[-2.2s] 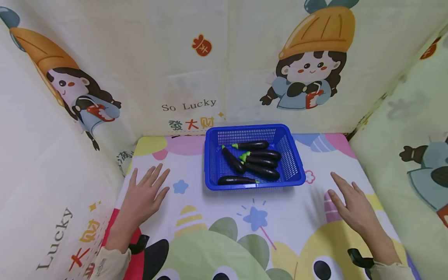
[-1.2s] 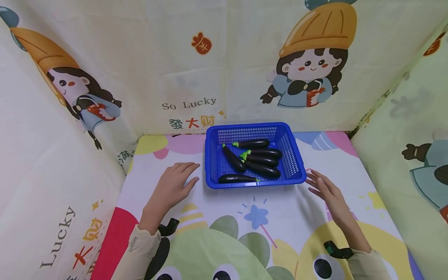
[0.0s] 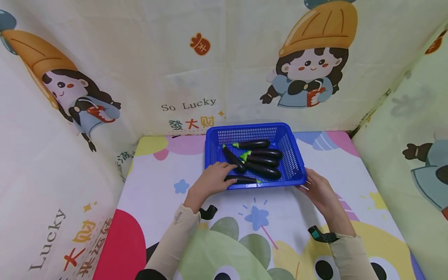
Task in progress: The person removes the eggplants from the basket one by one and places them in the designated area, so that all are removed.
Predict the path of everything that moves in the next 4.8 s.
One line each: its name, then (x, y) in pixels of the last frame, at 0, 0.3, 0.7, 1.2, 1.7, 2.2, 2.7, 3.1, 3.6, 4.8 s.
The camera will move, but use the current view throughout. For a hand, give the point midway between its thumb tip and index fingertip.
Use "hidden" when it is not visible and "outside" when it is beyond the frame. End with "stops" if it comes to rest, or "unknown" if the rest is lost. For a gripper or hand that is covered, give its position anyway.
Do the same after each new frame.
dark purple eggplant: (240, 180) (240, 180) (243, 180) (243, 180) (243, 180) (242, 180) (243, 177) (242, 160) (230, 149) (192, 152)
left hand: (236, 174) (239, 175) (240, 177) (240, 179) (239, 181) (239, 181) (239, 177) (239, 164) (227, 154) (190, 159)

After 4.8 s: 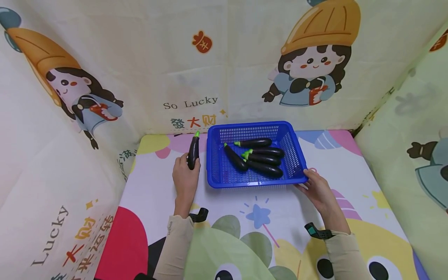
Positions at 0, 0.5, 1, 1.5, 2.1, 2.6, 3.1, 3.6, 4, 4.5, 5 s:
dark purple eggplant: (194, 150) (193, 159) (193, 163) (193, 165) (195, 167) (198, 164) stops
left hand: (192, 157) (192, 166) (192, 170) (191, 170) (190, 170) (191, 163) (203, 157) (220, 158) (230, 164) (237, 164) (240, 164)

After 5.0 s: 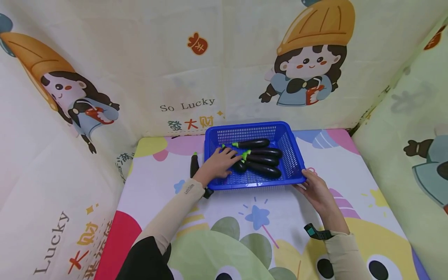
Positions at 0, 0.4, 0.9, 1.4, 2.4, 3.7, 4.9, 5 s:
dark purple eggplant: (237, 164) (237, 164) (235, 164) (235, 165) (236, 166) (218, 146) (192, 157) (189, 158)
left hand: (238, 165) (238, 166) (239, 163) (240, 166) (243, 167) (224, 143) (192, 147) (189, 148)

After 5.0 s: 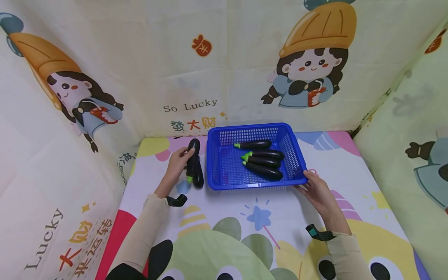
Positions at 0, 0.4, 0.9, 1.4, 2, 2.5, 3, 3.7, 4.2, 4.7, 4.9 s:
dark purple eggplant: (193, 157) (187, 162) (186, 168) stops
left hand: (191, 148) (183, 152) (182, 158) (182, 161) (183, 162) (181, 161) (181, 159) (192, 152) (207, 152) (223, 154) (230, 156)

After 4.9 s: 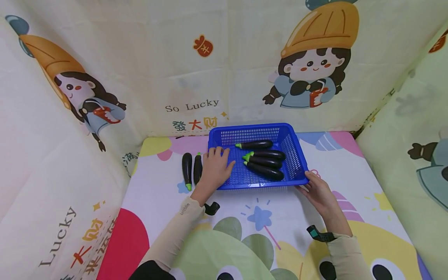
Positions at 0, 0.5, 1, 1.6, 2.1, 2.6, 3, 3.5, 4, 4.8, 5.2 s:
dark purple eggplant: (265, 171) (265, 171) (265, 171) (265, 171) (268, 174) (269, 174) (268, 175) (269, 175) (265, 171) (260, 156) (252, 150)
left hand: (231, 156) (250, 165) (265, 170) (271, 171) (270, 173) (269, 174) (269, 174) (268, 173) (266, 171) (260, 158) (251, 151)

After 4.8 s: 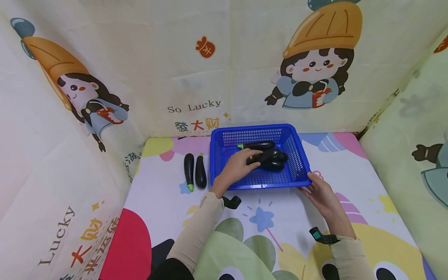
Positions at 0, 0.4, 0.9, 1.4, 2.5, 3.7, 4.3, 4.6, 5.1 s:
dark purple eggplant: (262, 156) (254, 151) (241, 149) (221, 145) (181, 157) (178, 170) stops
left hand: (262, 159) (253, 151) (239, 146) (216, 142) (175, 156) (172, 169) (173, 169) (172, 168) (174, 163)

